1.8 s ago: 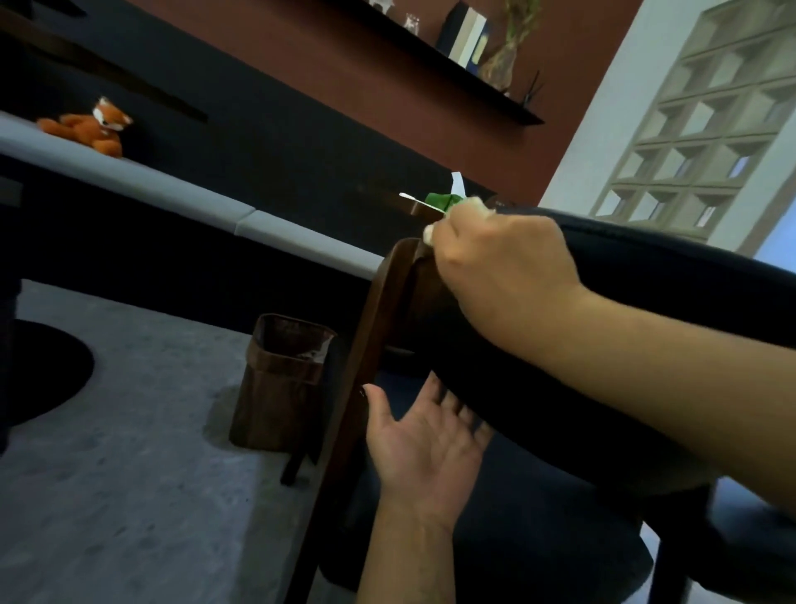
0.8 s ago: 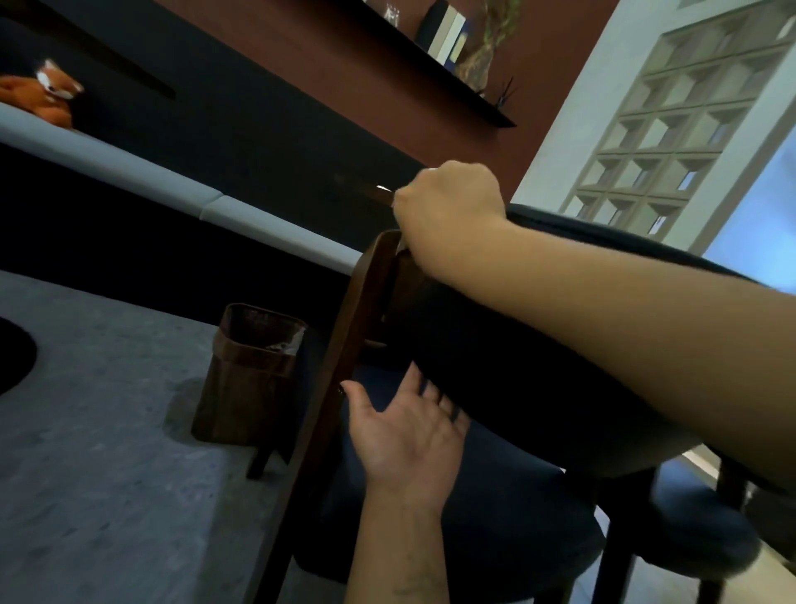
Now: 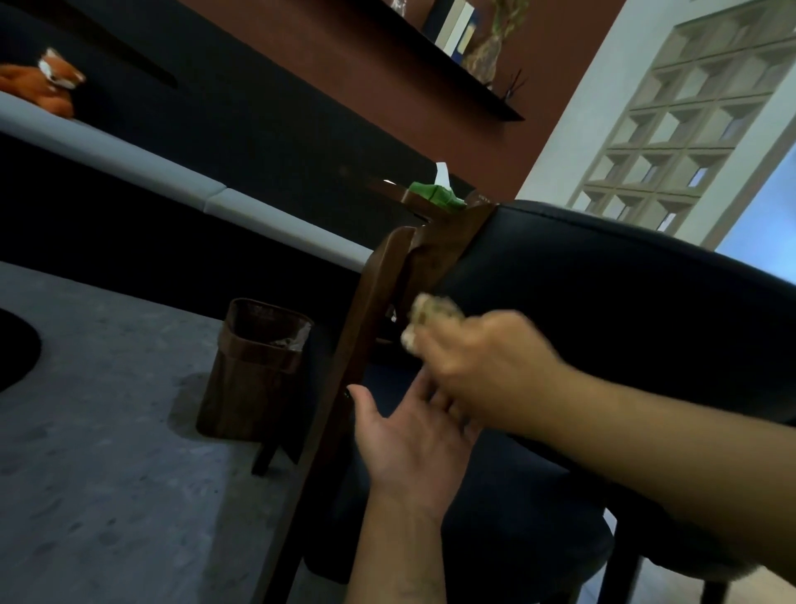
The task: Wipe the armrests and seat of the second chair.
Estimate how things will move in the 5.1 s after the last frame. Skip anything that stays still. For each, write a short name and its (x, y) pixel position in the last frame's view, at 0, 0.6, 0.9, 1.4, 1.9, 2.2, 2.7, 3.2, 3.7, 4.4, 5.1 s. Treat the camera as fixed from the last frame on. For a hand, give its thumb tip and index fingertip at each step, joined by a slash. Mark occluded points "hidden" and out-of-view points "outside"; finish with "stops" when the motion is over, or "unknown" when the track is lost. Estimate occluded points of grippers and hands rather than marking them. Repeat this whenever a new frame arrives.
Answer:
checkered cleaning cloth: (432, 313) (535, 228) (471, 340) (409, 309) (414, 318) (549, 201) (577, 249) (641, 242) (717, 226) (620, 353) (612, 423)
left hand: (359, 373)/(453, 357) (362, 369)/(449, 358) (360, 363)/(447, 358) (366, 373)/(446, 362) (372, 379)/(450, 361) (373, 381)/(454, 368) (375, 388)/(451, 373) (378, 387)/(449, 371) (439, 381)/(498, 384) (459, 391)/(498, 390) (471, 387)/(496, 394)
right hand: (436, 334)/(426, 327) (554, 235)/(543, 220) (471, 372)/(459, 364) (398, 349)/(397, 349) (411, 358)/(411, 364) (562, 235)/(547, 217) (597, 265)/(585, 249) (679, 241)/(682, 214) (737, 242)/(733, 219) (620, 387)/(608, 365) (625, 444)/(609, 416)

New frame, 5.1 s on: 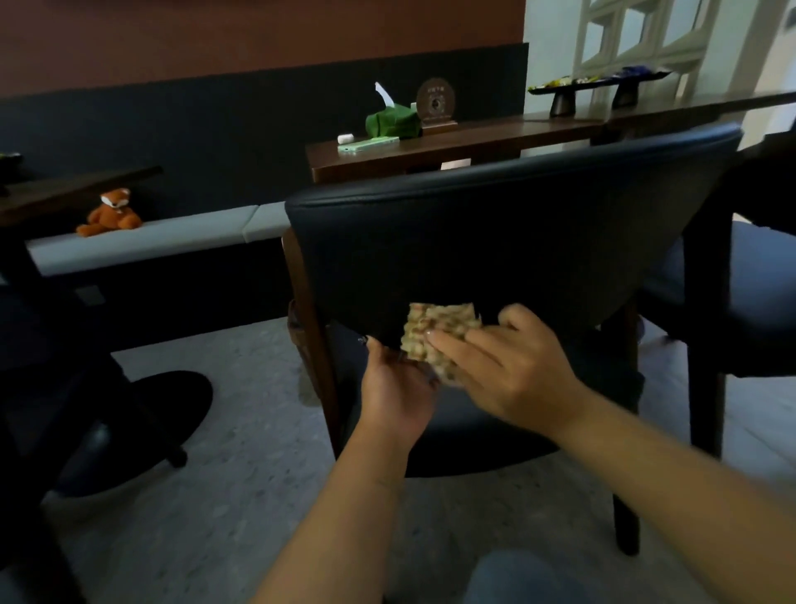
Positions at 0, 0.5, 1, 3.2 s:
checkered cleaning cloth: (438, 333) (722, 285) (669, 239) (494, 336)
left hand: (377, 331)/(421, 320) (436, 353)/(476, 342) (438, 345)/(486, 339) (410, 316)/(425, 310)
right hand: (449, 346)/(438, 326) (728, 292)/(756, 285) (688, 241)/(677, 241) (517, 315)/(520, 310)

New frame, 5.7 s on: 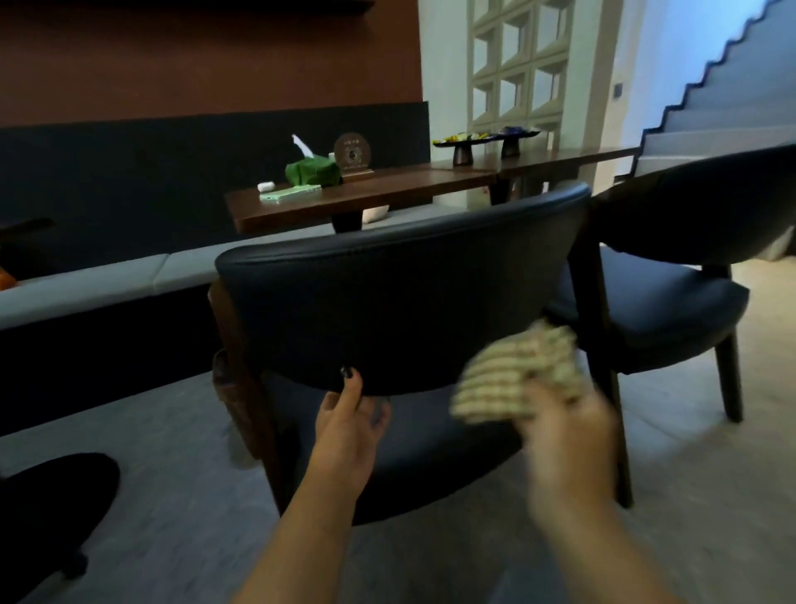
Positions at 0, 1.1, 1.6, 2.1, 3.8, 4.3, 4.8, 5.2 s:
checkered cleaning cloth: (515, 372) (580, 264) (546, 291) (502, 327) hidden hidden (332, 201) (510, 205)
right hand: (527, 372)/(524, 346) (562, 280)/(556, 271) unknown

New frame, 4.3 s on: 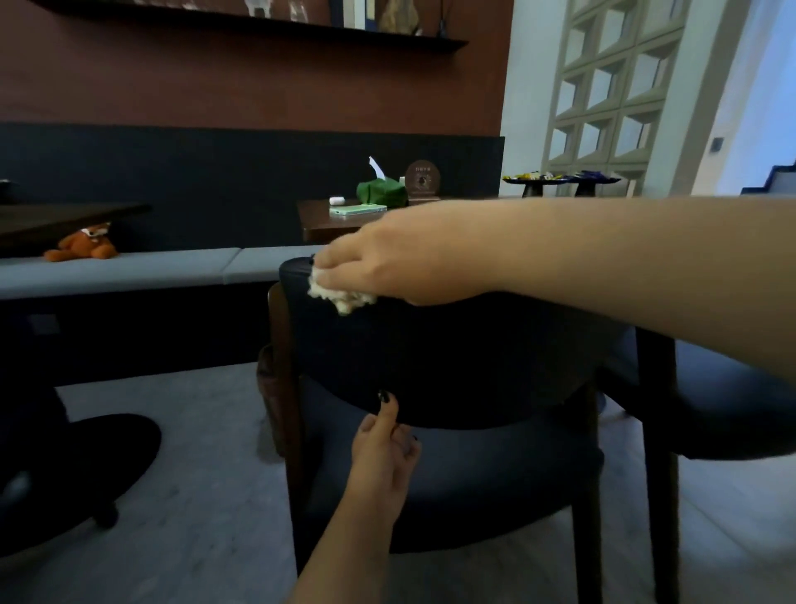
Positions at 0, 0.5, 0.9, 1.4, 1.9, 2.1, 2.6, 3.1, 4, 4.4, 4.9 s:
checkered cleaning cloth: hidden (396, 229) (578, 257) (642, 354) (413, 557) (374, 525) (318, 456) (328, 452) (381, 462) (505, 442) (604, 435)
left hand: (393, 397)/(392, 412) (391, 393)/(393, 397) (392, 396)/(401, 396) (389, 399)/(403, 388) (390, 565)/(395, 540) (362, 535)/(364, 529) (283, 504)/(283, 490) (295, 507)/(303, 515) (324, 502)/(336, 511) stops

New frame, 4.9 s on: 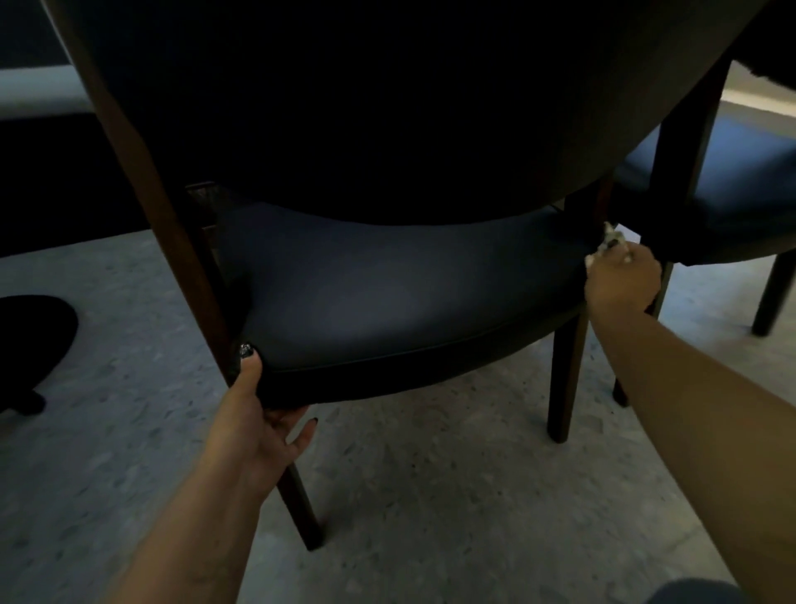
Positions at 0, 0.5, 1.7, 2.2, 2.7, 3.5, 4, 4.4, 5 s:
checkered cleaning cloth: (611, 243) (537, 345) (293, 363) (566, 288) (563, 305) (527, 328) (371, 379) (383, 299) (365, 297)
left hand: (260, 355)/(280, 360) (266, 354)/(284, 361) (266, 345)/(300, 359) (317, 352)/(323, 363) (324, 351)/(332, 365) (327, 351)/(327, 357) (328, 352)/(335, 365) stops
right hand: (613, 254)/(611, 256) (541, 330)/(539, 331) (309, 387)/(299, 384) (562, 306)/(551, 291) (542, 301)/(557, 296) (533, 329)/(536, 326) (391, 353)/(398, 339) (394, 323)/(400, 308) (368, 303)/(370, 297)

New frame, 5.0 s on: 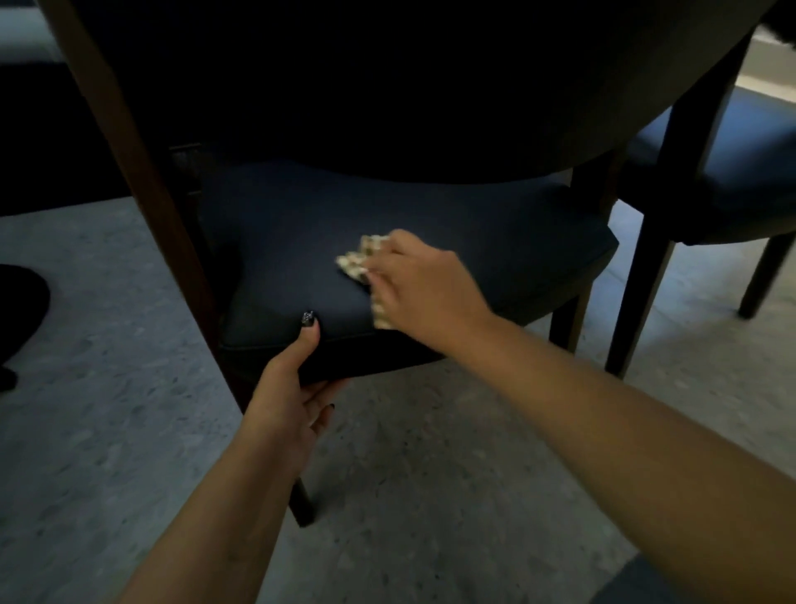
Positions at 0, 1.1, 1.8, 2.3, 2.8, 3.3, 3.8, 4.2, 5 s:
checkered cleaning cloth: (366, 268) (248, 298) (201, 279) outside (113, 146) (534, 232) (637, 71) (684, 57) (666, 156)
left hand: (322, 327)/(325, 339) (177, 356)/(261, 372) (126, 333)/(212, 329) (117, 334)/(204, 341) (121, 310)/(189, 301) (536, 270)/(526, 209) (565, 278)/(544, 211) (563, 279)/(539, 220) (565, 276)/(544, 213)
right hand: (369, 274)/(370, 269) (244, 298)/(251, 298) (218, 236)/(208, 258) (52, 25)/(32, 15) (123, 181)/(136, 181) (532, 251)/(527, 233) (615, 108)/(603, 95) (715, 49)/(694, 56) (688, 118)/(660, 142)

